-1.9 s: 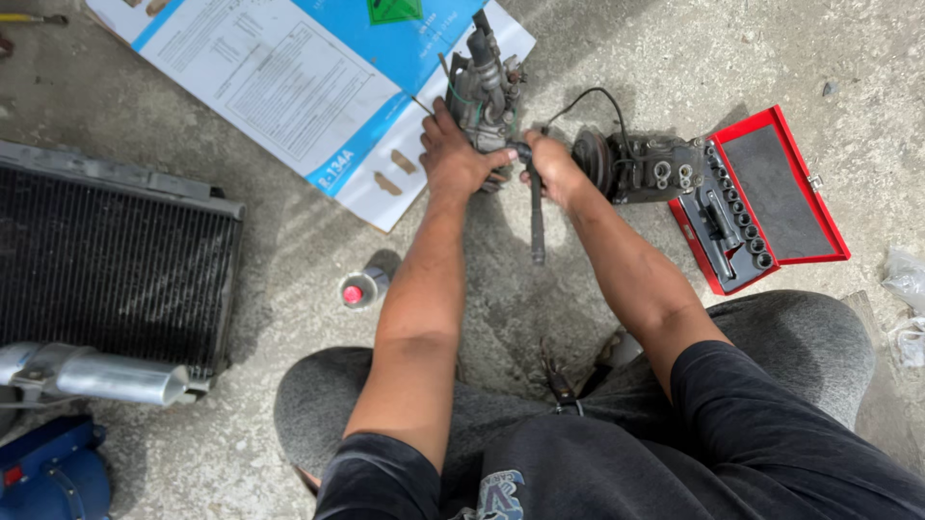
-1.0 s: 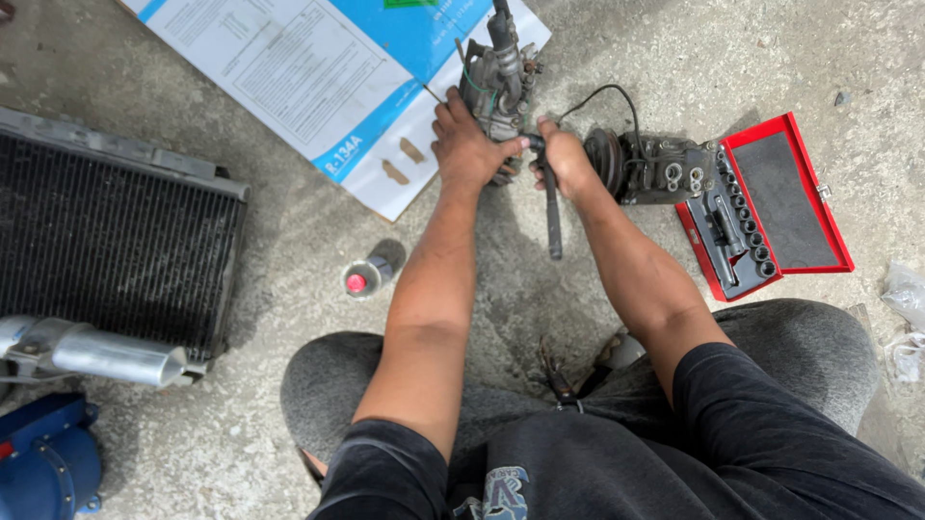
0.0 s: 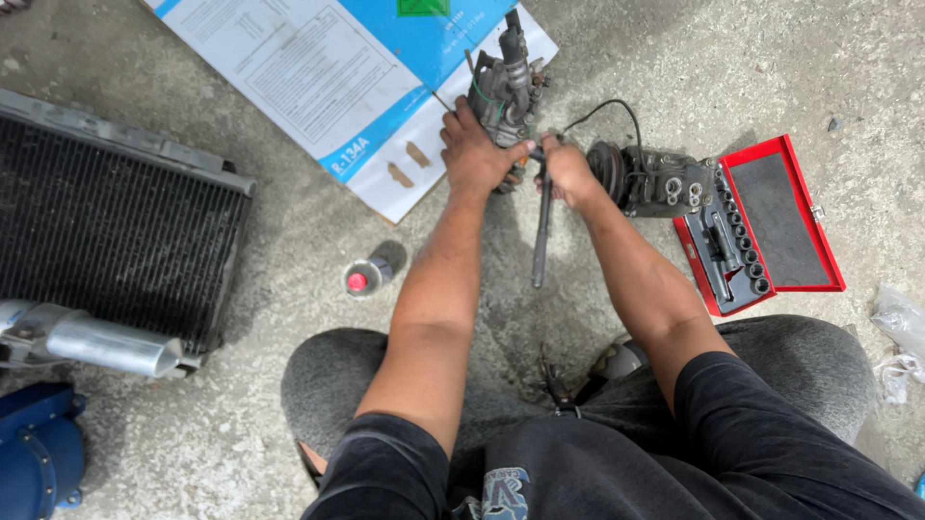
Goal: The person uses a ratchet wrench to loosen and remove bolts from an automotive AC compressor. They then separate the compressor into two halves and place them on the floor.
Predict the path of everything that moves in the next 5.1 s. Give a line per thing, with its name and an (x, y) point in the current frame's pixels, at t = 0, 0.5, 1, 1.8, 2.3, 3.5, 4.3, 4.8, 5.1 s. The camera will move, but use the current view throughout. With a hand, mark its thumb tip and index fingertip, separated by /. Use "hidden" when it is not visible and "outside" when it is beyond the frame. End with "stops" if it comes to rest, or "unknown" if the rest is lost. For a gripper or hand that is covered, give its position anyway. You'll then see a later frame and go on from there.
ratchet wrench with socket: (545, 211) (554, 179) (539, 212) (541, 209) (528, 208) (530, 206) (542, 206) (548, 202) (552, 200)
left hand: (531, 151)/(456, 98) (524, 150)/(449, 95) (524, 164)/(451, 95) (527, 163)/(453, 94) (527, 153)/(453, 94) (529, 152)/(455, 98) (536, 147)/(459, 95) (552, 48)/(531, 33) (544, 61)/(531, 46)
right hand: (547, 130)/(540, 149) (529, 138)/(518, 162) (543, 137)/(536, 153) (549, 136)/(543, 154) (545, 127)/(554, 119) (545, 130)/(545, 134) (524, 226)/(522, 233) (527, 238)/(528, 243) (538, 222)/(538, 230)

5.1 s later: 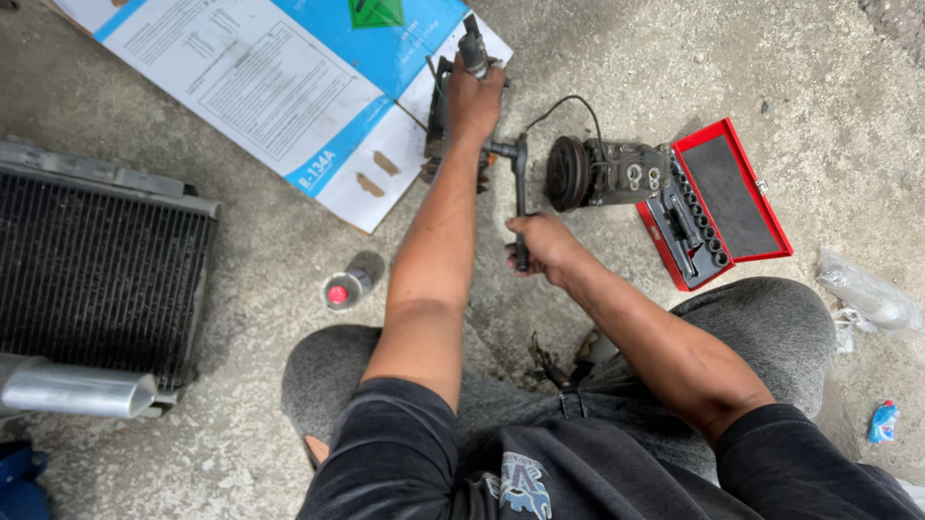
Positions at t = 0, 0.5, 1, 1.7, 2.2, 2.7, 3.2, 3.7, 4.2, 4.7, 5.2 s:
ratchet wrench with socket: (520, 198) (530, 184) (544, 178) (536, 254) (538, 261) stops
silver AC compressor with hose fittings: (462, 116) (461, 119) (462, 119) (458, 126) (455, 161) (463, 164) (463, 165) stops
left hand: (499, 65)/(485, 51) (494, 74)/(484, 63) (492, 70)/(473, 57) (467, 86)/(457, 70) (466, 119)/(460, 110) (480, 122)/(474, 118) (484, 123)/(478, 114) (417, 87)/(412, 93) (440, 121)/(433, 114) stops
right hand: (509, 221)/(509, 229) (527, 193)/(522, 200) (536, 157)/(528, 167) (512, 233)/(519, 249) (506, 189)/(518, 191) (502, 106)/(504, 120) (506, 117)/(495, 145) (503, 118)/(497, 152) (506, 117)/(505, 131) (509, 128)/(496, 143) (510, 127)/(500, 148)

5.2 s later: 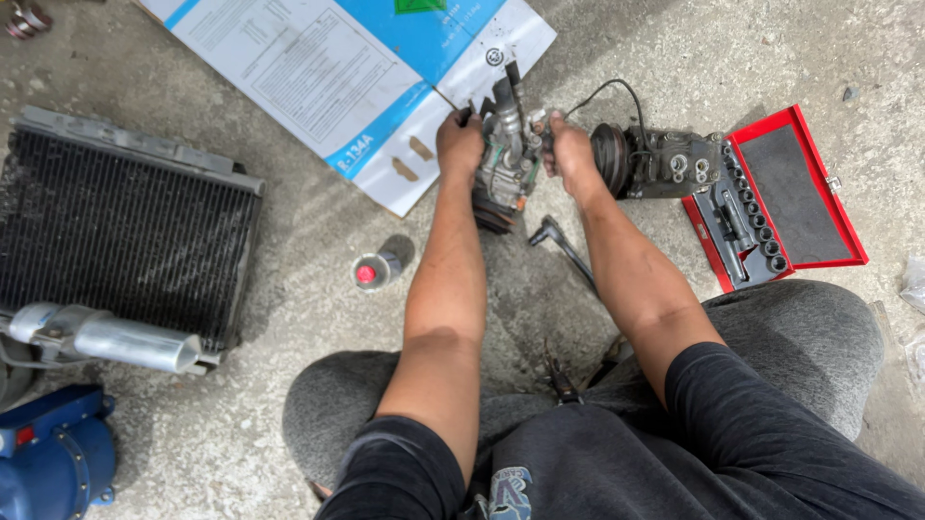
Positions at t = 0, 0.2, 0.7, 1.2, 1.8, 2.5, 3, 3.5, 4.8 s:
ratchet wrench with socket: (572, 254) (572, 254) (572, 254) (572, 254) (572, 254) (580, 256) (555, 194) (545, 188) (550, 196)
right hand: (553, 115)/(542, 137) (554, 109)/(545, 131) (540, 107)/(535, 137) (553, 99)/(540, 108) (538, 113)/(535, 133) (543, 234)/(564, 220) (566, 144)/(590, 135) (548, 152)/(588, 121) (580, 104)/(583, 109)

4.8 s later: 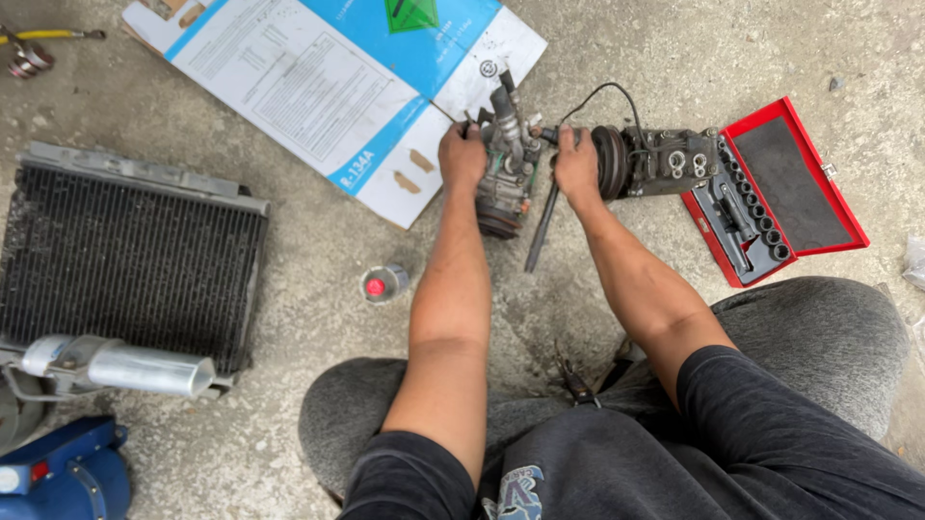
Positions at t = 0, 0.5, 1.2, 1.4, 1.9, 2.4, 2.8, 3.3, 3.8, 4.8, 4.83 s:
ratchet wrench with socket: (551, 199) (555, 182) (563, 221) (563, 202) (558, 179) (559, 191) (571, 191) (566, 189) (571, 192) (561, 182) (562, 182)
silver AC compressor with hose fittings: (506, 168) (506, 166) (511, 162) (510, 161) (506, 168) (515, 171) (520, 169) (520, 174) (525, 172) (516, 177) (516, 177)
left hand: (475, 117)/(471, 118) (474, 115)/(469, 117) (482, 113)/(473, 116) (482, 108)/(471, 116) (493, 108)/(468, 124) (502, 107)/(477, 134) (513, 108)/(487, 136) (508, 115)/(479, 140) (524, 122)/(484, 141) (505, 132)/(473, 149) (505, 131)/(472, 149)
right hand: (573, 108)/(575, 113) (557, 110)/(574, 104) (555, 152)/(559, 166) (578, 125)/(564, 142) (560, 120)/(562, 130) (561, 204)/(536, 227) (569, 208)/(562, 237) (548, 238)/(561, 240) (580, 213)/(561, 245) (549, 211)/(548, 220) (551, 210)/(551, 222)

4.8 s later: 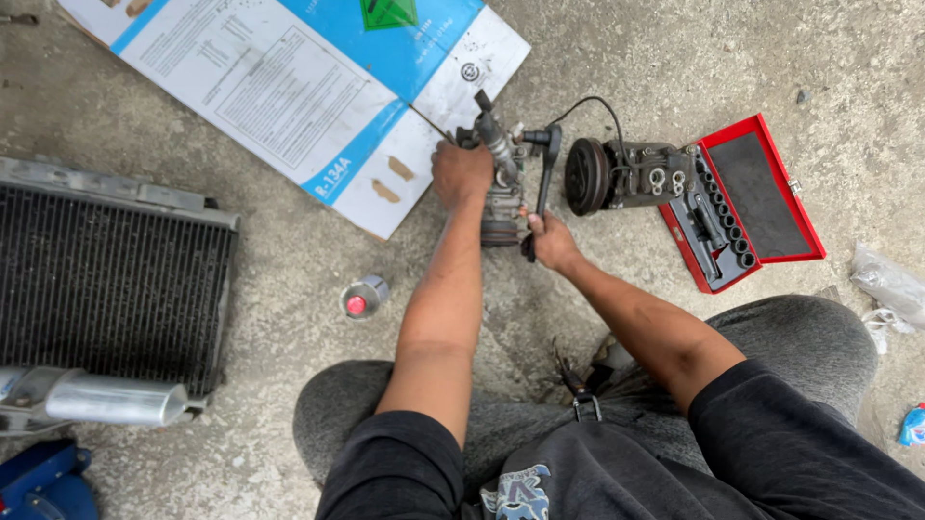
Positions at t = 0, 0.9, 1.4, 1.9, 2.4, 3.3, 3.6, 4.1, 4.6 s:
ratchet wrench with socket: (543, 189) (565, 191) (559, 169) (567, 212) (554, 216) (558, 228) (563, 232) (569, 237) (557, 225)
left hand: (485, 133)/(451, 150) (491, 147)/(460, 160) (482, 119)/(448, 144) (474, 114)/(441, 138) (475, 117)/(442, 140) (489, 118)/(456, 146) (492, 122)/(459, 148) (486, 132)/(460, 153) (487, 124)/(457, 148)
right hand: (530, 211)/(529, 222) (567, 200)/(564, 238) (547, 171)/(549, 184) (553, 211)/(556, 226) (540, 229)/(551, 240) (566, 228)/(546, 263) (569, 234)/(555, 274) (575, 236)/(569, 280) (561, 223)/(540, 253)

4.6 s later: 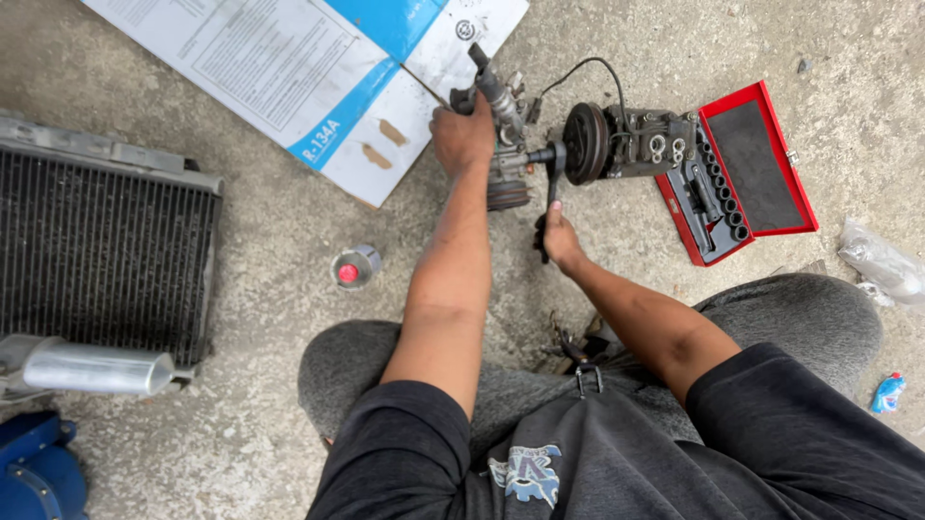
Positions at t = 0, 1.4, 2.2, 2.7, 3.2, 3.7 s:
ratchet wrench with socket: (551, 198) (558, 214) (548, 135) (551, 155) (548, 142) (554, 143)
right hand: (556, 196)/(533, 226) (572, 145)/(569, 163) (554, 90)/(563, 77) (553, 180)/(529, 211) (530, 205)/(560, 177) (536, 196)/(537, 187)

